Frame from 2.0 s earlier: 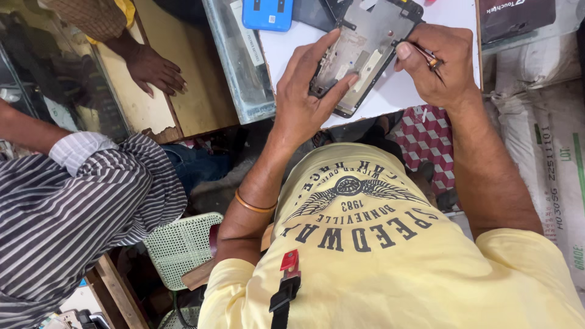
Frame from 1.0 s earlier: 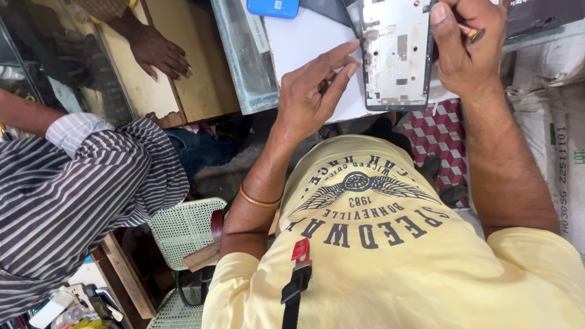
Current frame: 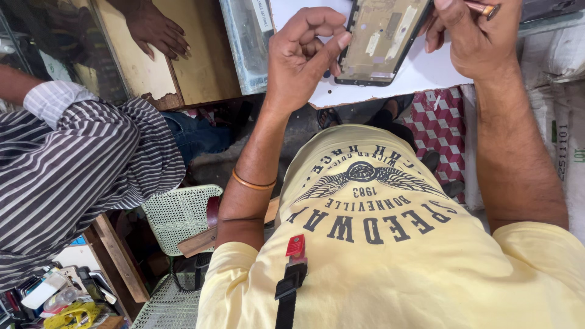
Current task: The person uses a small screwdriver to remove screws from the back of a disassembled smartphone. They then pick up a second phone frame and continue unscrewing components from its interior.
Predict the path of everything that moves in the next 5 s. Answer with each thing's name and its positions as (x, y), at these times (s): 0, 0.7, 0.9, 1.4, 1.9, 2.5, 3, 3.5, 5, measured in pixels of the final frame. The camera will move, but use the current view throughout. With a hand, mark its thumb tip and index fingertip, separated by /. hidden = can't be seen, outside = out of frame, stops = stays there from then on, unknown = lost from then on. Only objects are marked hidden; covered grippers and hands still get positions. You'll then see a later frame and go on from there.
metal phone frame with orange patch: (384, 32) (376, 32) (377, 31) (378, 31) (378, 28) (359, 35) (310, 40) (312, 36) (342, 43)
small copper-colored screwdriver: (478, 8) (458, 20) (460, 16) (461, 16) (459, 18) (409, 93) (419, 57) (418, 54) (416, 15)
left hand: (344, 40)/(341, 21) (337, 31)/(332, 11) (337, 33)/(332, 10) (340, 34)/outside (343, 33)/(337, 1) (373, 86)/outside (284, 56)/(328, 5) (260, 25)/(336, 3) (306, 49)/(366, 39)
right hand: outside/(435, 11) (423, 20)/(417, 14) (419, 13)/(420, 16) (416, 9)/(418, 12) (412, 16)/(420, 15) (370, 84)/(381, 68) (393, 61)/(395, 47) (403, 47)/(401, 31) outside

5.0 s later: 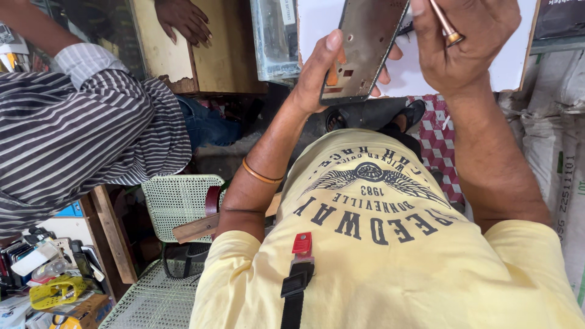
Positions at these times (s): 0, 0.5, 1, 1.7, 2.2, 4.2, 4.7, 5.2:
metal phone frame with orange patch: (366, 41) (360, 40) (357, 44) (341, 32) (341, 32) (362, 36) (368, 41) (359, 45)
small copper-colored screwdriver: (442, 20) (446, 25) (404, 29) (378, 100) (391, 83) (441, 20) (422, 28) (403, 45)
left hand: (332, 41)/(388, 41) (314, 18)/(383, 30) (321, 24)/(377, 35) (293, 22)/(360, 16) (297, 21)/(358, 4) (317, 27)/(387, 28) (333, 38)/(385, 51) (330, 43)/(378, 58)
right hand: (422, 2)/outside (424, 11)/(426, 13) (379, 21)/(378, 16) (362, 97)/(358, 87) (385, 75)/(381, 66) (431, 1)/outside (417, 17)/outside (378, 38)/(373, 21)

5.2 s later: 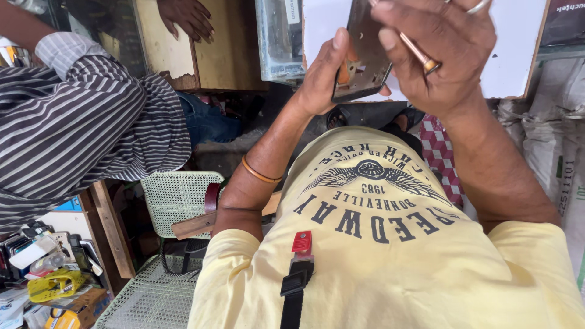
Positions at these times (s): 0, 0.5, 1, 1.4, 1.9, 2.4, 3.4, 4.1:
metal phone frame with orange patch: (364, 44) (352, 35) (349, 36) (347, 35) (354, 37) (355, 37) (350, 41) (346, 38)
small copper-colored screwdriver: (409, 44) (384, 108) (392, 104) (394, 100) (413, 81) (415, 80) (384, 100) (387, 98)
left hand: (334, 40)/(382, 57) (315, 32)/(376, 22) (311, 44)/(373, 24) (306, 43)/(370, 25) (323, 60)/(378, 33) (322, 59)/(379, 32) (297, 29)/(377, 21) (295, 26)/(367, 12)
right hand: (384, 37)/(379, 19) (367, 106)/(363, 93) (375, 101)/(370, 91) (379, 92)/(376, 85) (387, 77)/(382, 80) (390, 77)/(384, 76) (370, 99)/(365, 86) (371, 96)/(367, 85)

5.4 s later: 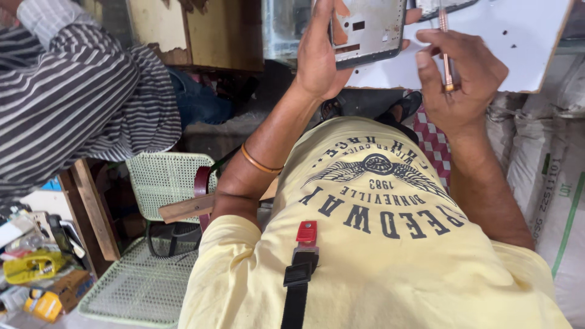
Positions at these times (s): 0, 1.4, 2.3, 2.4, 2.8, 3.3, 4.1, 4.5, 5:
metal phone frame with orange patch: (367, 22) (411, 24) (418, 28) (421, 29) (427, 32) (439, 45) (433, 52) (431, 50) (430, 47)
small copper-colored screwdriver: (445, 53) (475, 58) (475, 66) (474, 66) (490, 56) (526, 48) (531, 42) (527, 42) (536, 39)
left hand: (318, 12)/(376, 1) (372, 16)/outside (378, 15)/outside (379, 15)/outside (386, 33)/(401, 17) (399, 56)/(413, 38) (397, 55)/(413, 39) (396, 50)/(411, 36) (388, 40)/(405, 28)
right hand: (422, 53)/(427, 38) (450, 39)/(444, 47) (449, 54)/(444, 58) (447, 57)/(444, 57) (469, 34)/(466, 39) (514, 5)/(515, 5) (505, 8)/outside (500, 8)/outside (518, 8)/outside

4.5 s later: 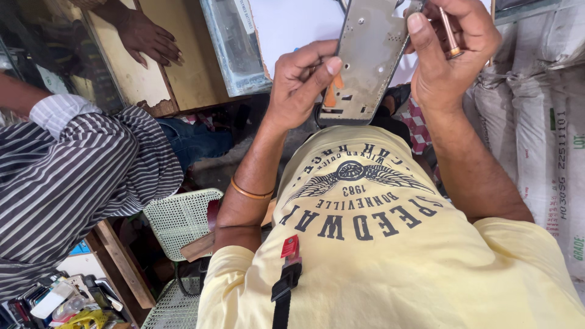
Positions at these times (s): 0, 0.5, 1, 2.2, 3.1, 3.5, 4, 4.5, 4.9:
metal phone frame with orange patch: (366, 57) (364, 55) (375, 53) (370, 43) (436, 9) (444, 8) (442, 3) (449, 4) (437, 3)
small copper-colored screwdriver: (448, 30) (451, 28) (451, 53) (446, 53) (484, 50) (490, 48) (491, 45) (504, 45) (492, 38)
left hand: (334, 64)/(347, 48) (327, 56)/(342, 40) (331, 53)/(345, 34) (322, 47)/(340, 23) outside unknown
right hand: (412, 7)/outside (423, 6)/outside (430, 26)/(423, 25) (419, 31)/(414, 35) (463, 27)/(470, 23) (471, 22)/(469, 27) (471, 20)/(472, 20) (484, 16)/(480, 27) (470, 18)/(465, 26)

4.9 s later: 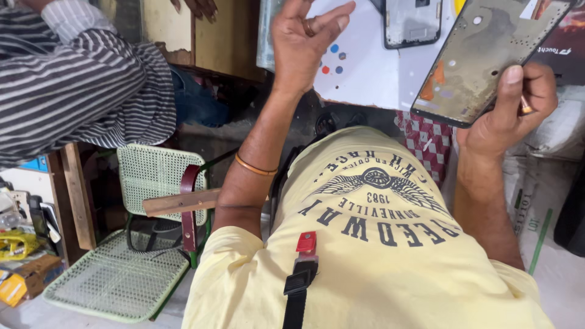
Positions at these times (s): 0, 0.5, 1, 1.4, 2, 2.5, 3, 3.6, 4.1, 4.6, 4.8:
metal phone frame with orange patch: (489, 55) (513, 49) (515, 49) (508, 50) (499, 49) (494, 48) (408, 31) hidden hidden hidden hidden
small copper-colored screwdriver: (525, 104) (549, 99) (547, 100) (538, 102) (534, 99) (532, 95) (484, 92) (428, 90) (416, 73) (411, 74) (408, 71)
black and silver phone frame: (412, 16) (412, 16) (412, 16) (397, 11) (336, 2) (323, 4) (333, 21) (422, 45) (387, 55) (379, 58) (376, 61)
left hand: (339, 22)/outside (341, 10)/outside (379, 43)/(375, 19) (385, 57)/(345, 48) (305, 5)/outside (292, 5)/outside (326, 35)/(317, 7) (375, 72)/(357, 29) (368, 57)/(368, 35) (356, 49)/(362, 30) (347, 54)/(359, 39)
right hand: (514, 79)/(503, 85) (547, 68)/(519, 79) (546, 65)/(527, 79) (536, 69)/(522, 79) (528, 66)/(517, 77) (518, 59)/(510, 67) (428, 37)/(443, 7) (425, 46)/(407, 61) (405, 48)/(409, 45) (413, 40)/(405, 33) (414, 38)/(406, 49)

